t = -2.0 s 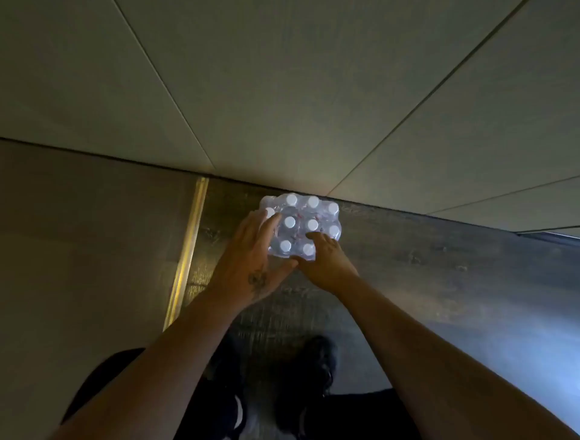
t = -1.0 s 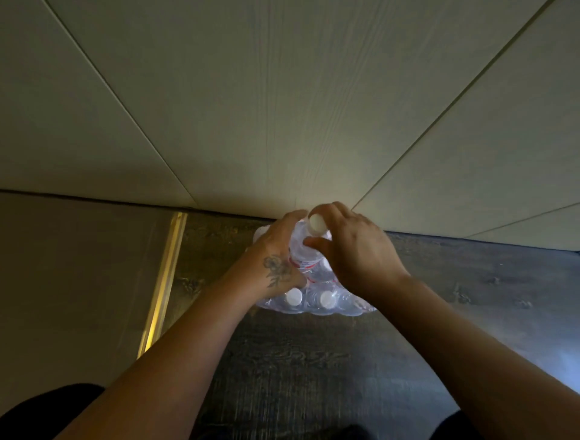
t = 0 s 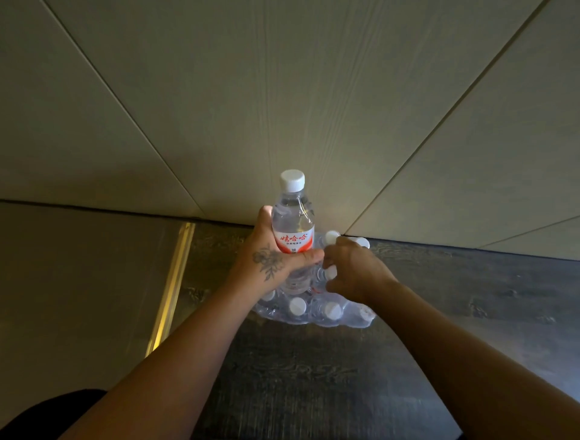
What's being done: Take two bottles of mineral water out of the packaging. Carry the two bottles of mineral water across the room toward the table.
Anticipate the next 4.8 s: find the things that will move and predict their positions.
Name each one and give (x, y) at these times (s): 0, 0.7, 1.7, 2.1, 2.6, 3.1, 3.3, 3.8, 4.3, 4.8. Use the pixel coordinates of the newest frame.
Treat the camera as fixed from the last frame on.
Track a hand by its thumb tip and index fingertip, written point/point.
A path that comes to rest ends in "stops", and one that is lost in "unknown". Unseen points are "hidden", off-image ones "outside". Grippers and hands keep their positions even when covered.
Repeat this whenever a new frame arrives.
clear water bottle with red and white label: (294, 238) (295, 240) (309, 235) (307, 233) (302, 226) hidden hidden hidden hidden hidden
clear water bottle with red and white label: (326, 277) (360, 228) (358, 212) (353, 209) (357, 208) (570, 233) hidden hidden hidden hidden
left hand: (324, 252)/(290, 209) (322, 255)/(294, 211) (336, 253)/(316, 210) (334, 251)/(311, 206) (334, 243)/(303, 197) (501, 212)/(383, 171) unknown
right hand: (322, 281)/(321, 263) (379, 195)/(382, 182) (342, 207)/(349, 172) (321, 243)/(334, 210) (354, 255)/(339, 223) (515, 354)/(438, 245) unknown

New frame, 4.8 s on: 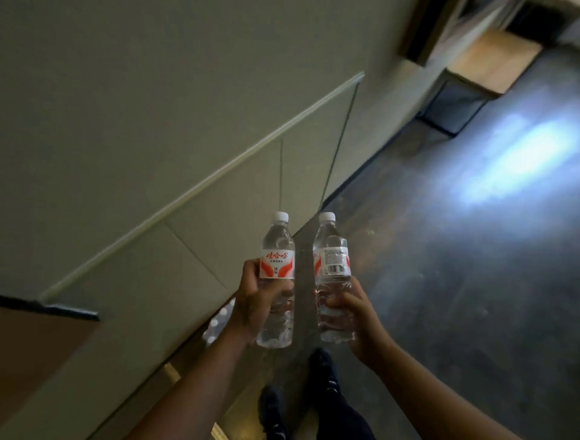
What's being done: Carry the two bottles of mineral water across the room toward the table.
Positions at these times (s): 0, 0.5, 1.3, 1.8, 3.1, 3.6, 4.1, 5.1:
clear water bottle with red and white label: (277, 280) (420, 314) (549, 314) (577, 228) outside outside outside outside
clear water bottle with red and white label: (333, 279) (475, 348) outside outside outside outside outside outside
left hand: (290, 284)/(275, 265) (444, 331)/(421, 299) outside/(534, 296) outside/(567, 224) outside outside outside outside
right hand: (327, 303)/(325, 276) (461, 365)/(464, 338) outside/(579, 344) outside outside outside outside outside

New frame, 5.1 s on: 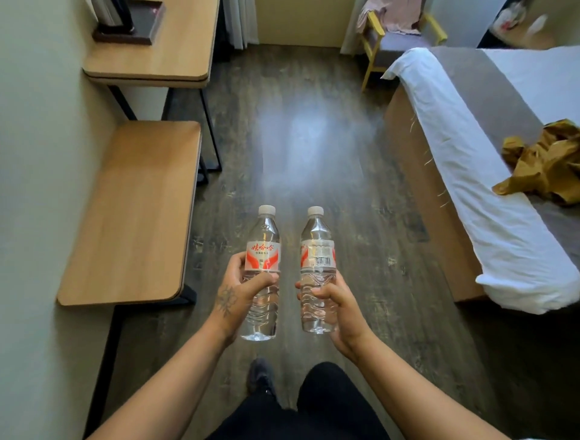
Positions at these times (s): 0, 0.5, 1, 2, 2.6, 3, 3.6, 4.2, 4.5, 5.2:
clear water bottle with red and white label: (262, 274) (269, 164) (280, 94) (257, 18) outside outside outside outside outside outside
clear water bottle with red and white label: (318, 271) (313, 166) (319, 98) (288, 24) outside outside outside outside outside outside
left hand: (277, 278)/(263, 254) (282, 159)/(265, 159) (291, 87)/(276, 94) (264, 9)/(255, 20) outside outside outside outside outside outside
right hand: (312, 295)/(308, 268) (309, 178)/(306, 168) (317, 106)/(312, 102) (284, 25)/(284, 32) outside/(283, 3) outside outside outside outside outside

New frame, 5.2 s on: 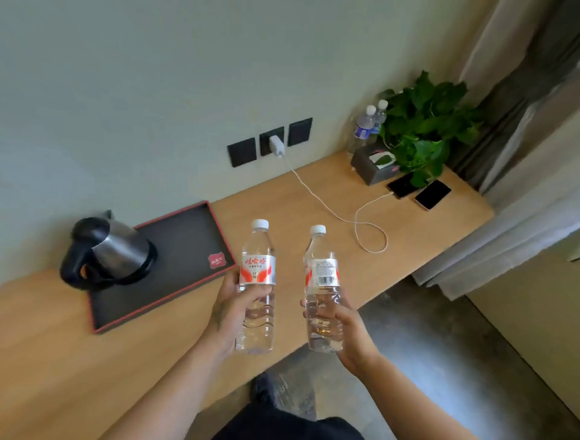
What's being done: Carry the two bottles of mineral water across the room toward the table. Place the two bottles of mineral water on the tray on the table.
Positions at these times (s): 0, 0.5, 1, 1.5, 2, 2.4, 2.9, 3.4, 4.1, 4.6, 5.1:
clear water bottle with red and white label: (257, 287) (179, 290) (176, 275) (172, 262) (162, 219) (170, 204) (169, 205) stops
clear water bottle with red and white label: (323, 289) (235, 269) (223, 253) (215, 248) (191, 212) (198, 200) (192, 196) (184, 195) stops
left hand: (271, 292)/(261, 278) (189, 288)/(177, 279) (188, 269)/(171, 266) (183, 257)/(169, 251) (176, 229)/(154, 216) (182, 214)/(163, 197) (181, 214)/(161, 200) (167, 191)/(159, 186) stops
right hand: (316, 314)/(312, 286) (233, 291)/(227, 274) (230, 270)/(217, 262) (219, 263)/(209, 255) (196, 235)/(191, 217) (197, 215)/(196, 197) (192, 211)/(193, 187) (175, 184)/(181, 179) (183, 191)/(171, 184) (187, 191)/(183, 183) (182, 192)/(182, 183)

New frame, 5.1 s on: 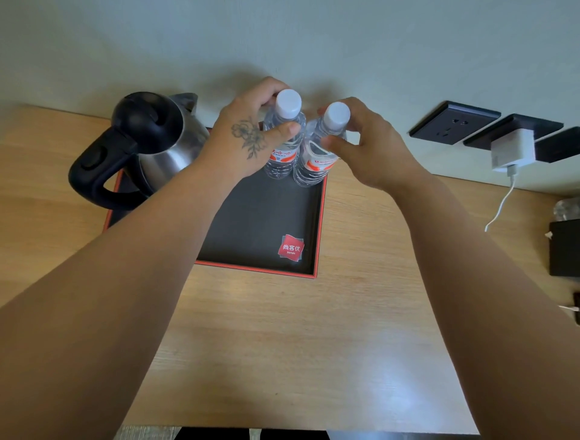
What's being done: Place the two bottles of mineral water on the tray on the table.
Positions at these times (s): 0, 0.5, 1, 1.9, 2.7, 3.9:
left hand: (294, 127)/(286, 106) (291, 127)/(283, 106) (296, 128)/(286, 107) (301, 125)/(290, 107) (308, 122)/(291, 110) (288, 172)/(274, 148)
right hand: (322, 140)/(329, 120) (331, 138)/(331, 111) (318, 134)/(336, 112) (313, 133)/(344, 116) (323, 156)/(338, 118) (307, 178)/(330, 160)

